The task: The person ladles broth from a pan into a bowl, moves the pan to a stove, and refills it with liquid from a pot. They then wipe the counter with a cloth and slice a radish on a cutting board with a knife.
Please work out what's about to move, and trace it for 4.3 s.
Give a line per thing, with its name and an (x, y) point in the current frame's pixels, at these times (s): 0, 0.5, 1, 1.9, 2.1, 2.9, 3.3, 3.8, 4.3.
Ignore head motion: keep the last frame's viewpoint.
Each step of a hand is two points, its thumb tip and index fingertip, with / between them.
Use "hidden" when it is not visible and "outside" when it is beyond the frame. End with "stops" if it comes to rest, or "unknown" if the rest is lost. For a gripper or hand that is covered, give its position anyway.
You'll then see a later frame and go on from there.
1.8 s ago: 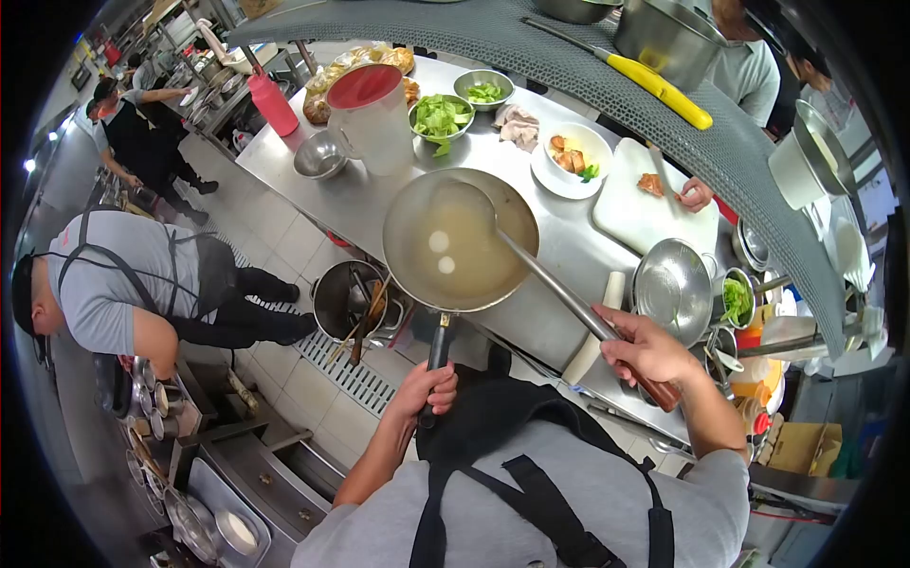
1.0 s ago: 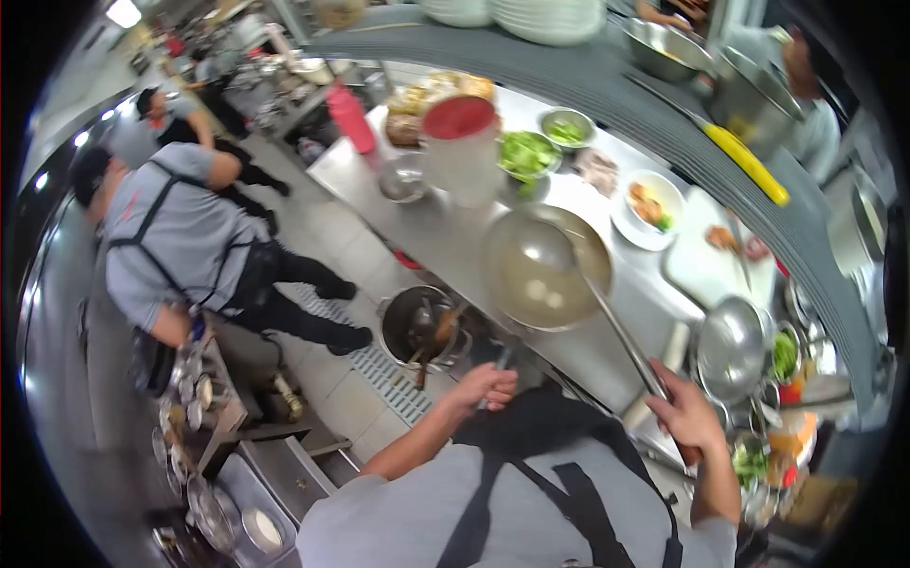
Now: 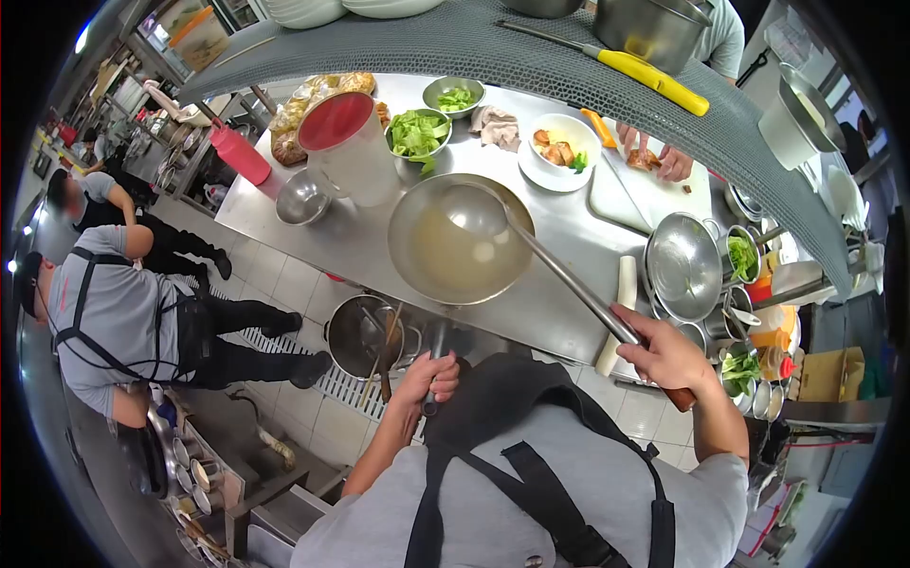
metal frying pan with black handle: (461, 241) (459, 241) (464, 247) (474, 249) (474, 249) (442, 298) (414, 413) (415, 515) (415, 530)
long steel ladle with wooden handle: (569, 280) (572, 281) (565, 314) (562, 313) (563, 312) (546, 320) (537, 446) (513, 535) (508, 551)
left hand: (451, 357)/(446, 363) (447, 356)/(439, 365) (449, 365)/(445, 370) (455, 372)/(452, 378) (457, 371)/(453, 377) (485, 422)/(483, 430) (479, 505)/(478, 510) outside outside
right hand: (623, 354)/(616, 309) (623, 355)/(620, 313) (610, 356)/(595, 335) (610, 359)/(590, 331) (611, 357)/(589, 332) (626, 355)/(595, 332) (592, 467)/(560, 436) (555, 545)/(529, 523) (552, 560)/(526, 537)

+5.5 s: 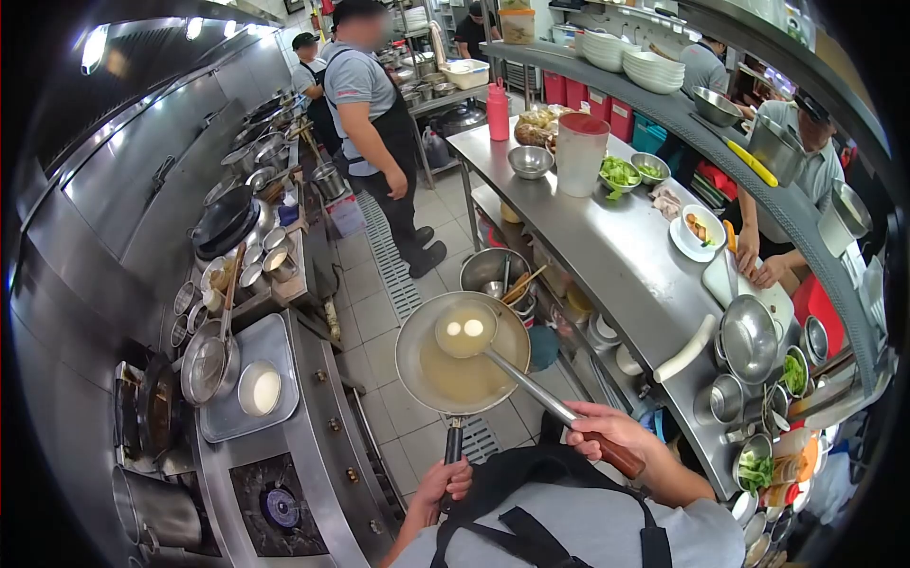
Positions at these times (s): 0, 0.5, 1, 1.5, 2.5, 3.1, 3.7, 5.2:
metal frying pan with black handle: (462, 355) (467, 354) (483, 346) (535, 307) (640, 224) (626, 206) (619, 206) (630, 201)
long steel ladle with wooden handle: (530, 386) (544, 392) (556, 392) (592, 355) (716, 259) (727, 239) (723, 262) (699, 247)
left hand: (463, 462)/(462, 464) (463, 461)/(461, 466) (469, 450)/(467, 458) (510, 410)/(506, 415) (631, 303)/(628, 306) (617, 278)/(611, 283) (606, 276)/(604, 280) (618, 269)/(609, 274)
right hand: (577, 425)/(559, 408) (577, 421)/(565, 403) (582, 423)/(568, 403) (628, 398)/(609, 383) (743, 280)/(723, 277) (752, 265)/(739, 262) (728, 301)/(732, 287) (726, 265)/(709, 264)

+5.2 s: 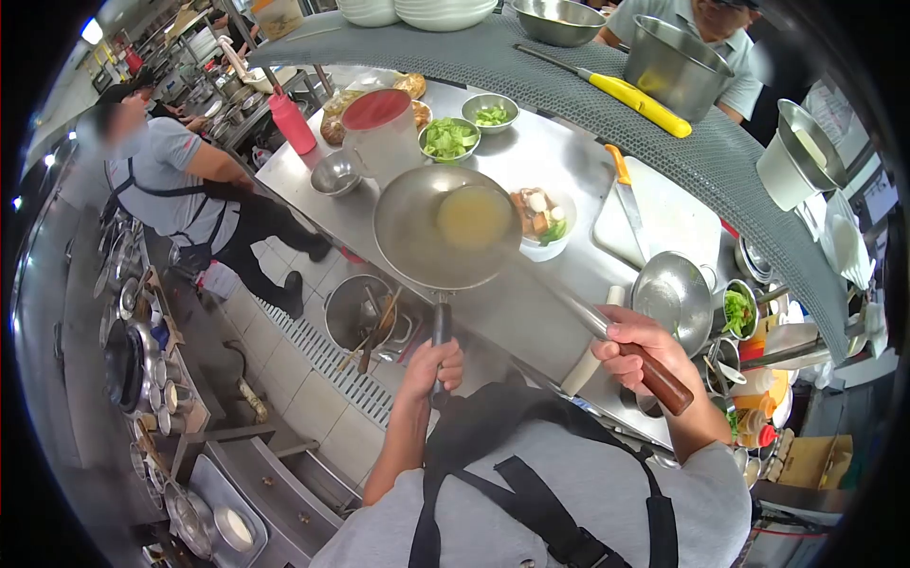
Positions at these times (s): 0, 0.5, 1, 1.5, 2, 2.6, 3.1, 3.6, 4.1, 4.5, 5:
metal frying pan with black handle: (446, 230) (439, 225) (422, 238) (437, 232) (446, 239) (450, 231) (431, 236) (421, 237) (440, 235) (446, 241) (450, 240)
long steel ladle with wooden handle: (564, 297) (606, 264) (616, 260) (602, 263) (539, 295) (555, 309) (610, 271) (607, 273) (537, 282) (532, 313) (587, 277)
left hand: (455, 342)/(445, 354) (451, 331)/(444, 341) (433, 346)/(430, 354) (441, 339)/(436, 350) (450, 350)/(443, 360) (453, 345)/(443, 357) (440, 349)/(436, 355) (433, 346)/(429, 356) (446, 348)/(439, 356) (453, 354)/(447, 364) (454, 350)/(449, 360)
right hand: (614, 329)/(588, 312) (658, 303)/(636, 285) (641, 318)/(639, 291) (631, 359)/(640, 312) (570, 364)/(569, 328) (612, 355)/(584, 332) (642, 313)/(632, 291) (619, 357)/(628, 319) (569, 375)/(575, 330) (577, 368)/(566, 340) (640, 343)/(622, 316)

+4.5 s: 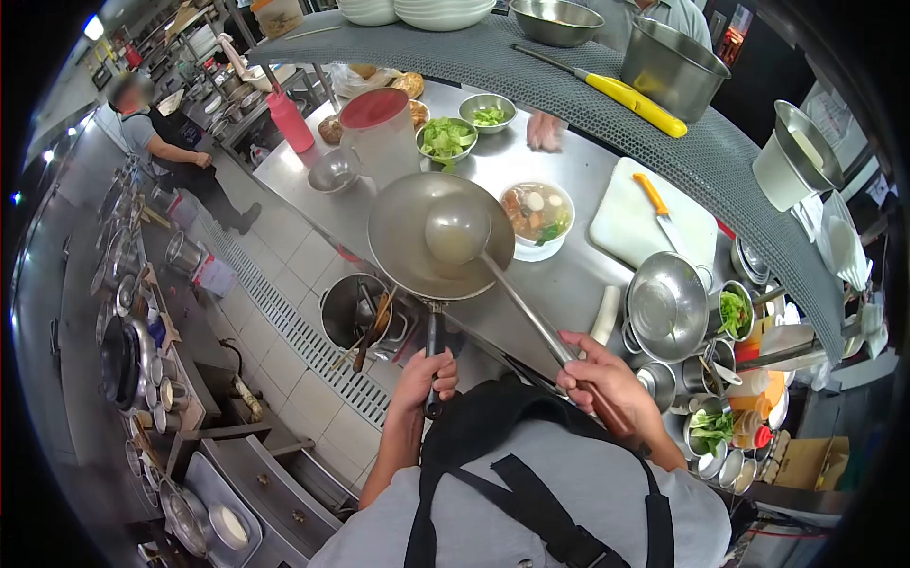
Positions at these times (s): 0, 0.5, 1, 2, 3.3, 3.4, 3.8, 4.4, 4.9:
metal frying pan with black handle: (441, 239) (446, 238) (417, 267) hidden hidden hidden outside outside hidden
long steel ladle with wooden handle: (526, 311) (582, 276) (618, 256) (386, 526) outside outside outside outside hidden
left hand: (447, 352)/(441, 362) (448, 347)/(443, 357) (450, 381)/(450, 387) outside unknown
right hand: (571, 366)/(561, 339) (634, 342)/(617, 314) (644, 341)/(647, 302) (460, 543)/(436, 526) outside outside outside outside unknown

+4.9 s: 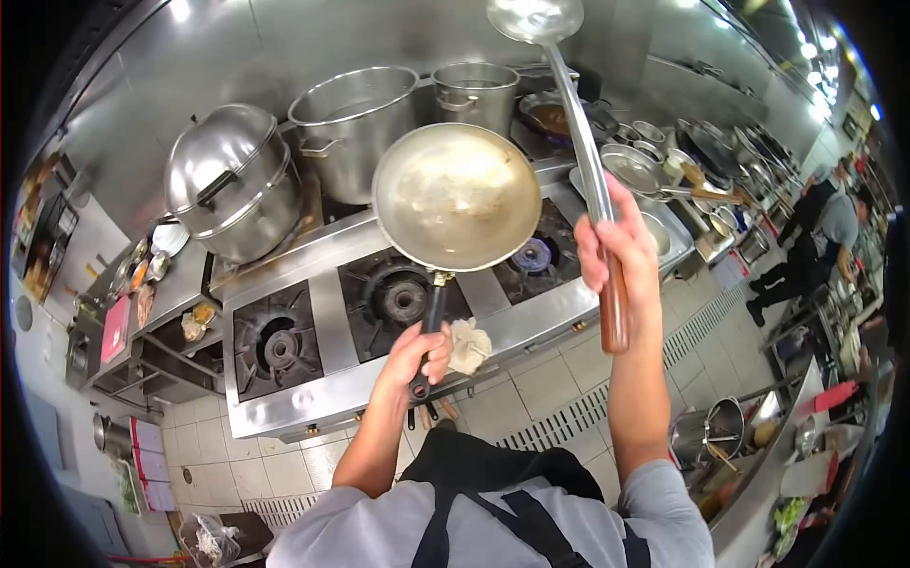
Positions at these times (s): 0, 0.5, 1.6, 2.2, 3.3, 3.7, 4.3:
metal frying pan with black handle: (456, 200) (302, 225) (320, 194) (331, 231) (617, 244) (707, 283) (862, 430)
long steel ladle with wooden handle: (583, 142) (366, 95) (337, 88) (418, 93) (583, 280) (588, 277) (859, 437)
left hand: (441, 336)/(449, 332) (312, 353)/(316, 350) (318, 290)/(323, 290) (395, 269)/(386, 275) (534, 305)/(521, 311) (544, 298)/(546, 301) (553, 412)/(545, 422)
right hand: (606, 225)/(602, 176) (359, 107)/(363, 105) (342, 49)/(340, 59) (438, 53)/(432, 66) (576, 304)/(577, 288) (597, 291)/(583, 297) unknown

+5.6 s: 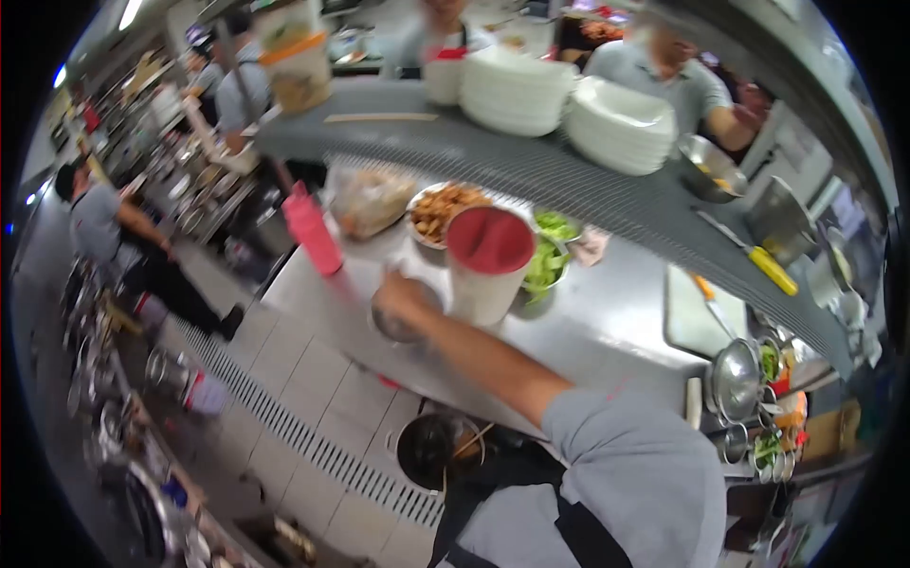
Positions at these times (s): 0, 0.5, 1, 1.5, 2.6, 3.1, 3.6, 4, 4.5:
long white radish-like roll: (694, 402) (694, 402) (694, 402) (694, 402) (680, 413) (665, 389) (615, 371) (598, 366) (571, 378)
left hand: (405, 553)/(413, 553) (364, 511)/(371, 512) (388, 536)/(392, 539) (368, 524)/(369, 526) (455, 538)/(457, 541) (442, 534)/(445, 535) (591, 403)/(586, 382) (581, 386)/(586, 360) (555, 402)/(553, 378)
right hand: (381, 297)/(392, 266) (603, 57)/(612, 53) (465, 550)/(496, 550) (511, 444)/(534, 448) (676, 418)/(688, 406) (661, 391)/(670, 377) (603, 384)/(594, 368) (676, 330)/(677, 322) (612, 352)/(608, 344)

